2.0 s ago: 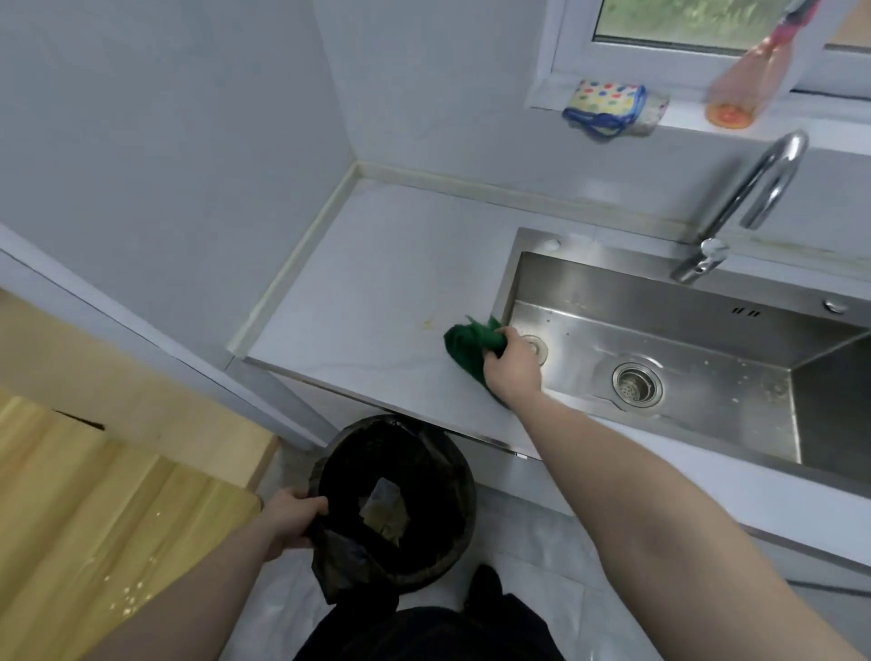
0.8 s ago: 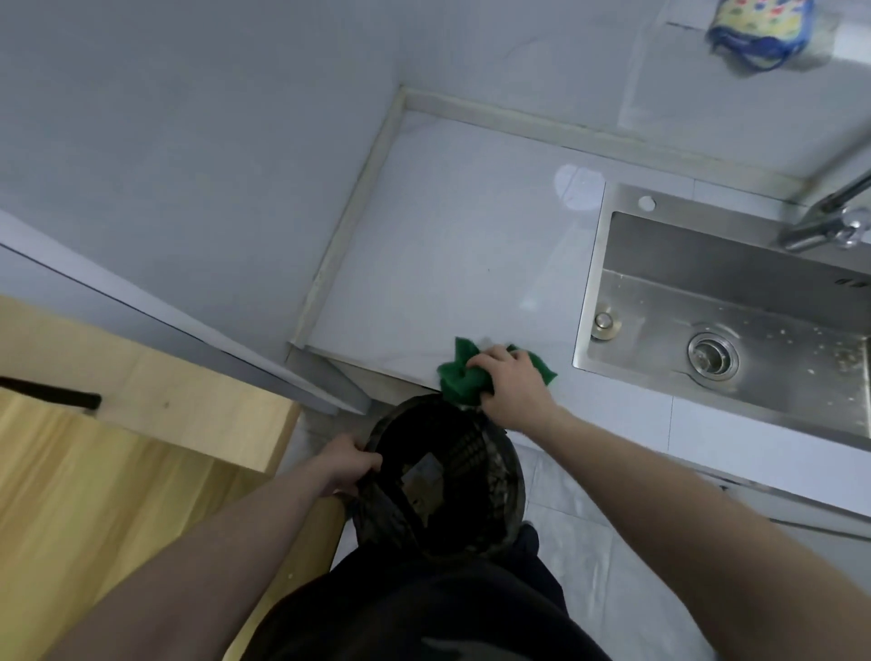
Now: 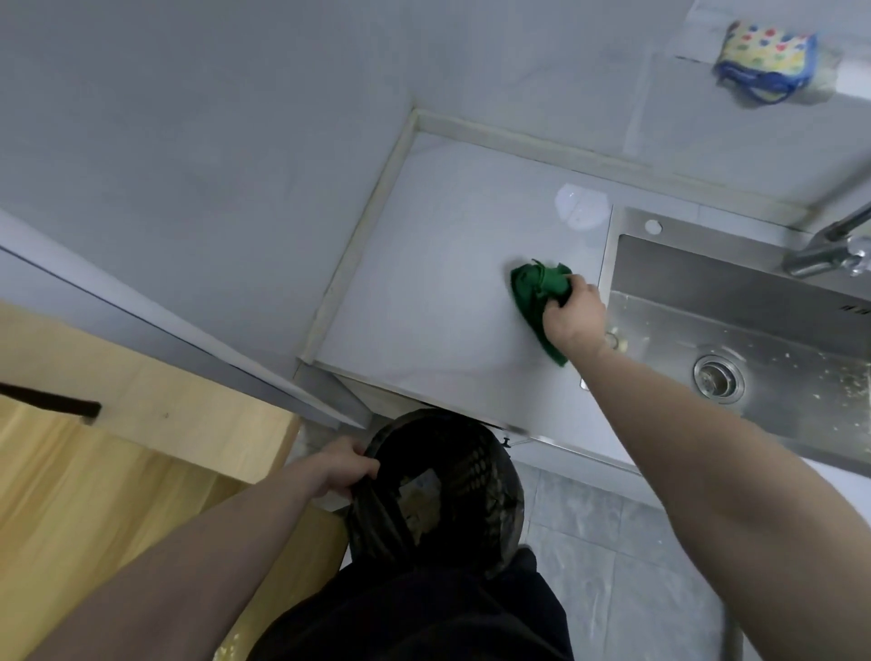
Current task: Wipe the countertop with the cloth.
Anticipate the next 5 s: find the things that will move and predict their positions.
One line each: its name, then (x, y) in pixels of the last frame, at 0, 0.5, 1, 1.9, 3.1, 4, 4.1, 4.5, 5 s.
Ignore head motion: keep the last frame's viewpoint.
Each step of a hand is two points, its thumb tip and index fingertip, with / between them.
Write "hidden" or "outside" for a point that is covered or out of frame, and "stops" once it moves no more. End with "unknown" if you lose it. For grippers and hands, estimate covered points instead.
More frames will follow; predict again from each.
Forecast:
green cloth: (539, 297) (472, 263) (420, 445) (444, 490) outside outside outside outside outside
trash bin with black liner: (437, 491) (430, 498) (434, 499) (445, 508) outside outside outside outside outside
left hand: (375, 474)/(370, 468) (370, 462)/(361, 448) (373, 470)/(364, 471) (385, 484)/(378, 475) outside/(727, 631) outside outside outside outside
right hand: (558, 303)/(563, 285) (468, 287)/(470, 254) (453, 445)/(419, 426) (480, 501)/(457, 471) outside outside outside outside outside

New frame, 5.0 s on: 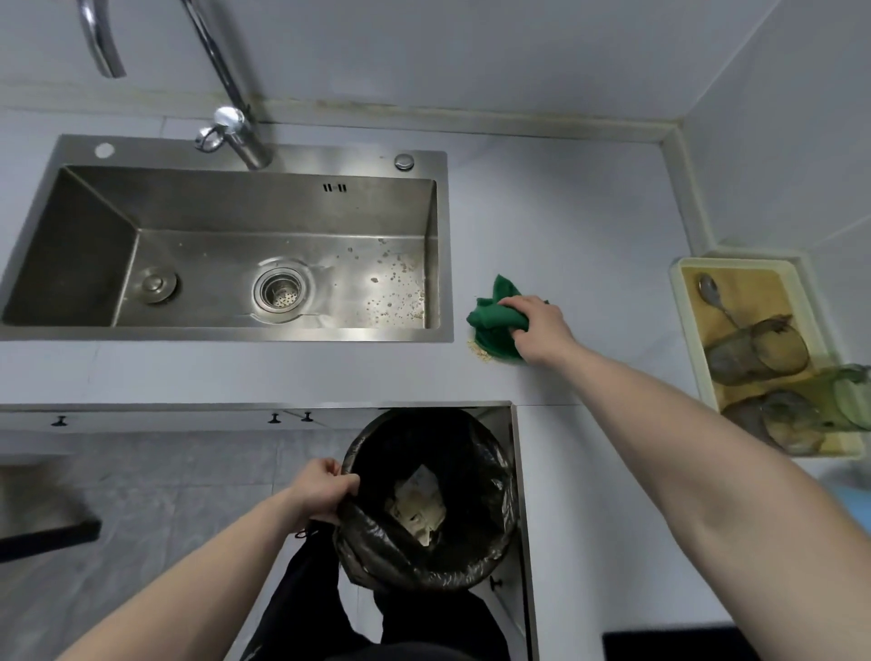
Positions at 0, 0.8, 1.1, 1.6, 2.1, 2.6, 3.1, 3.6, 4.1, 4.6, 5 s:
green cloth: (497, 322) (492, 367) (522, 287) (429, 404) (561, 310) (460, 405) (445, 518) outside outside outside outside
trash bin with black liner: (427, 499) (424, 503) (424, 503) (422, 505) (422, 504) (422, 507) (376, 524) outside outside outside outside
left hand: (355, 490)/(346, 481) (354, 480)/(348, 468) (355, 474)/(346, 464) (356, 473)/(347, 461) (359, 471)/(352, 463) (359, 469)/(353, 461) (331, 477)/(326, 466) (313, 617)/(332, 585) outside outside outside
right hand: (520, 329)/(501, 304) (521, 363)/(507, 344) (543, 287)/(540, 267) (452, 422)/(434, 402) (587, 312)/(588, 296) (488, 428)/(485, 405) (448, 553)/(464, 542) outside outside unknown

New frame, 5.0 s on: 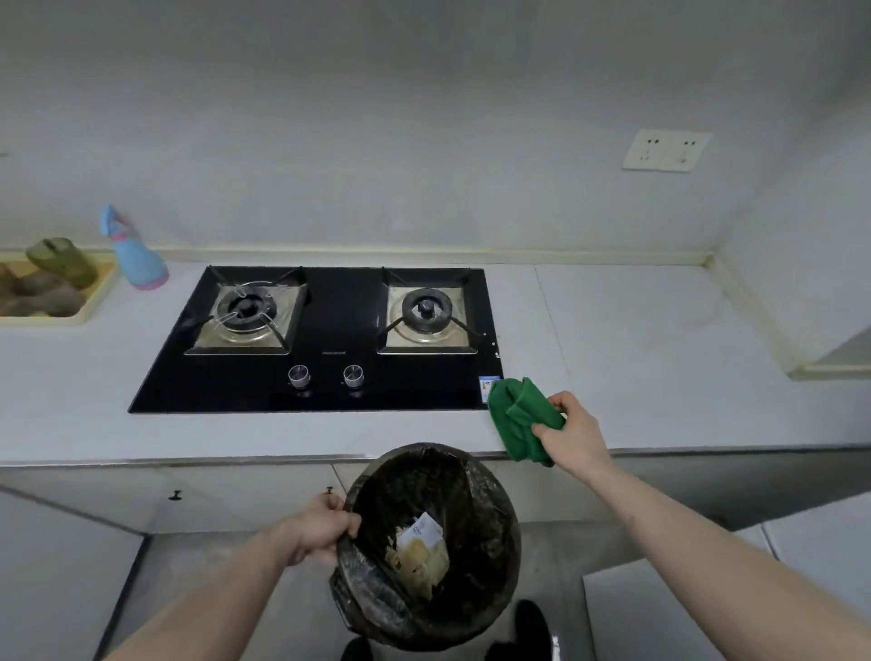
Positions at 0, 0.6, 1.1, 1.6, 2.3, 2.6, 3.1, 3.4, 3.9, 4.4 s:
green cloth: (520, 416) (532, 339) (493, 324) (512, 418) (604, 362) (626, 379) (526, 473) (629, 405) (699, 375) (570, 512)
trash bin with black liner: (429, 545) (514, 546) (495, 567) (516, 543) (541, 540) (541, 541) (545, 544) (547, 543) (583, 540) (550, 544)
left hand: (353, 538)/(345, 520) (447, 587)/(436, 573) (444, 607)/(435, 612) (471, 578)/(458, 588) (485, 568)/(477, 564) (484, 562)/(473, 560) (484, 570)/(476, 563) (492, 565)/(483, 557) (524, 545)/(516, 540) (490, 565)/(483, 558)
right hand: (540, 426)/(543, 412) (547, 334)/(545, 319) (503, 334)/(493, 313) (538, 424)/(511, 414) (629, 363)/(616, 352) (647, 398)/(636, 385) (547, 465)/(535, 455) (654, 400)/(646, 397) (706, 393)/(704, 384) (584, 499)/(572, 495)

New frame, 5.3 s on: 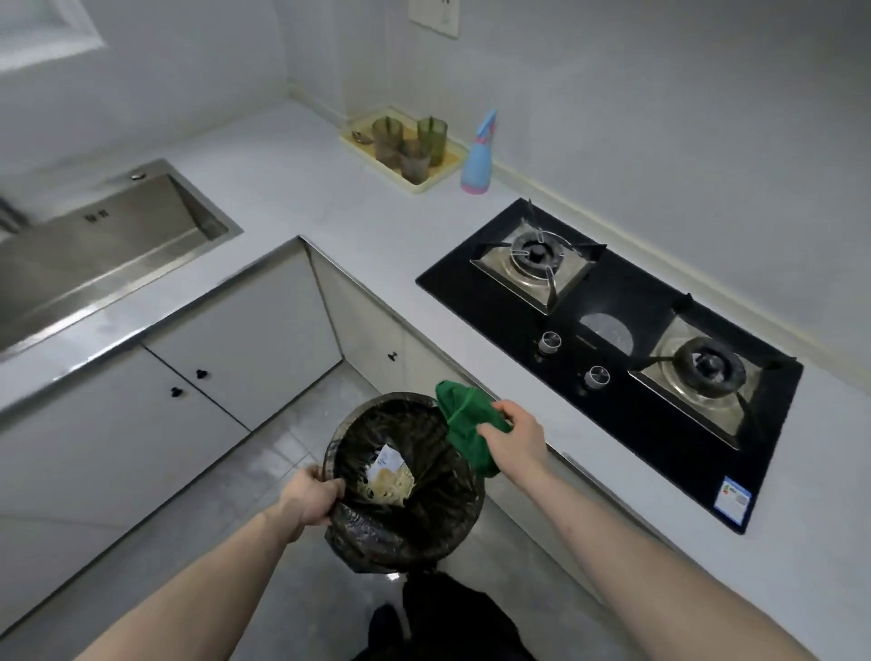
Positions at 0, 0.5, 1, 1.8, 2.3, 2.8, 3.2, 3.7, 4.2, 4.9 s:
green cloth: (470, 421) (371, 344) (354, 367) (324, 379) (271, 342) (150, 321) outside outside outside outside
trash bin with black liner: (404, 481) (339, 428) (330, 427) (320, 431) stops
left hand: (342, 489)/(333, 486) (285, 444)/(281, 445) (294, 437)/(291, 441) (283, 419)/(274, 411) (254, 334)/(258, 322) (114, 309)/(115, 298) outside outside outside outside
right hand: (481, 427)/(478, 413) (382, 345)/(378, 339) (361, 371)/(359, 364) (336, 379)/(331, 374) (275, 335)/(274, 315) (170, 305)/(167, 301) (2, 314)/outside outside outside outside

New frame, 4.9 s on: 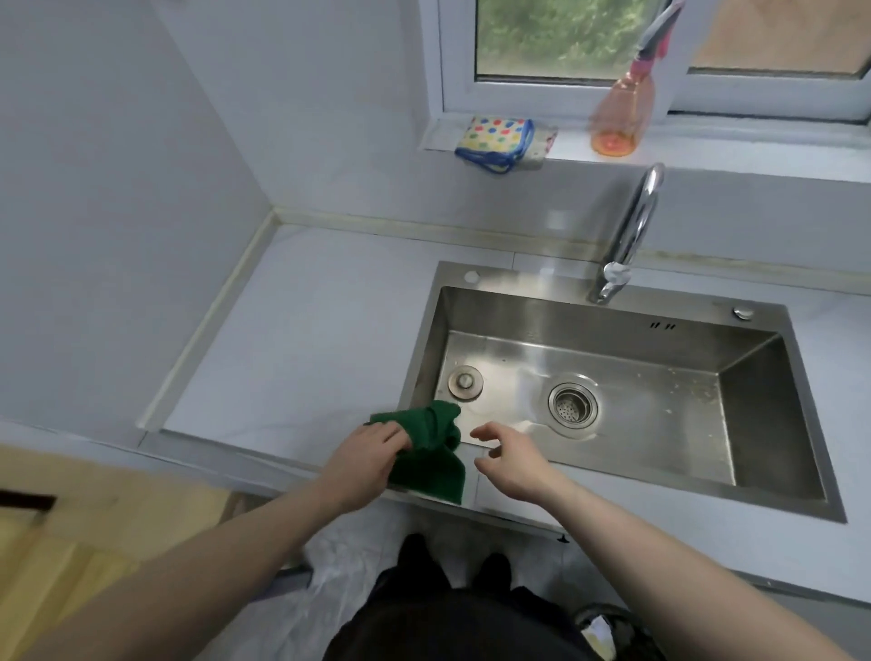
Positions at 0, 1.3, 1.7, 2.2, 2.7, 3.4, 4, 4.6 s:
green cloth: (426, 447) (276, 387) (309, 384) (282, 356) (287, 281) (388, 266) (335, 323) (247, 335)
left hand: (389, 456)/(402, 448) (310, 399)/(290, 363) (322, 396)/(327, 371) (307, 362)/(294, 335) (312, 283)/(294, 265) (408, 272)/(401, 249) (357, 336)/(352, 304) (272, 342)/(257, 314)
right hand: (480, 457)/(473, 432) (371, 408)/(370, 384) (400, 405)/(404, 373) (370, 416)/(390, 379) (362, 406)/(392, 360) (365, 408)/(393, 361) (359, 409)/(395, 359) (367, 430)/(403, 375)

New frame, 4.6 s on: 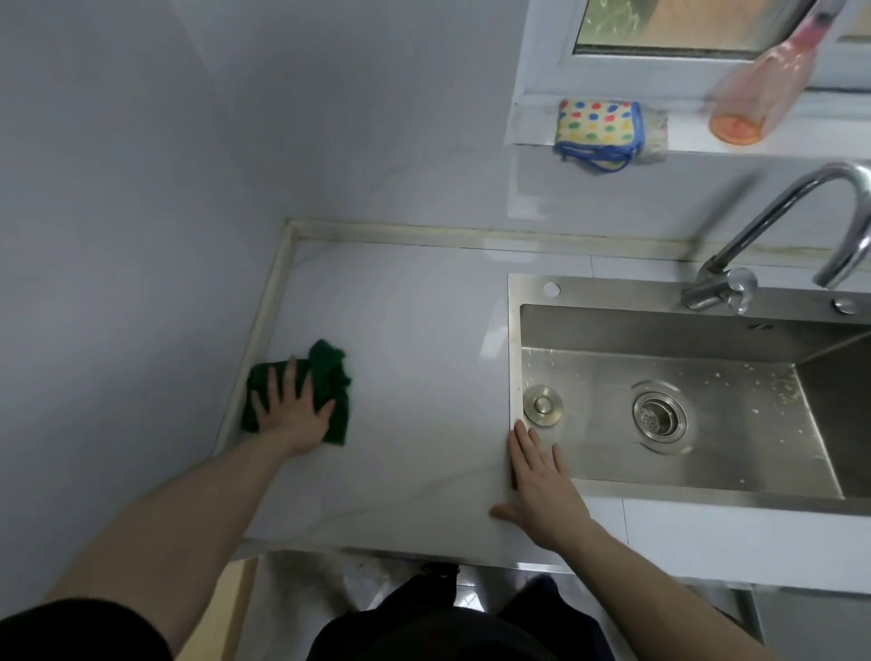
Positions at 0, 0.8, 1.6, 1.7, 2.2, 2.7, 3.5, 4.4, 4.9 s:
green cloth: (299, 395) (383, 460) (493, 511) (507, 513) (716, 543) outside outside outside outside
left hand: (334, 400)/(305, 365) (417, 471)/(390, 431) (540, 528)/(510, 480) (557, 530)/(522, 483) (774, 570)/(733, 512) outside outside outside outside
right hand: (488, 501)/(517, 426) (593, 555)/(627, 485) (643, 570)/(675, 511) (673, 575)/(704, 519) outside outside outside outside outside

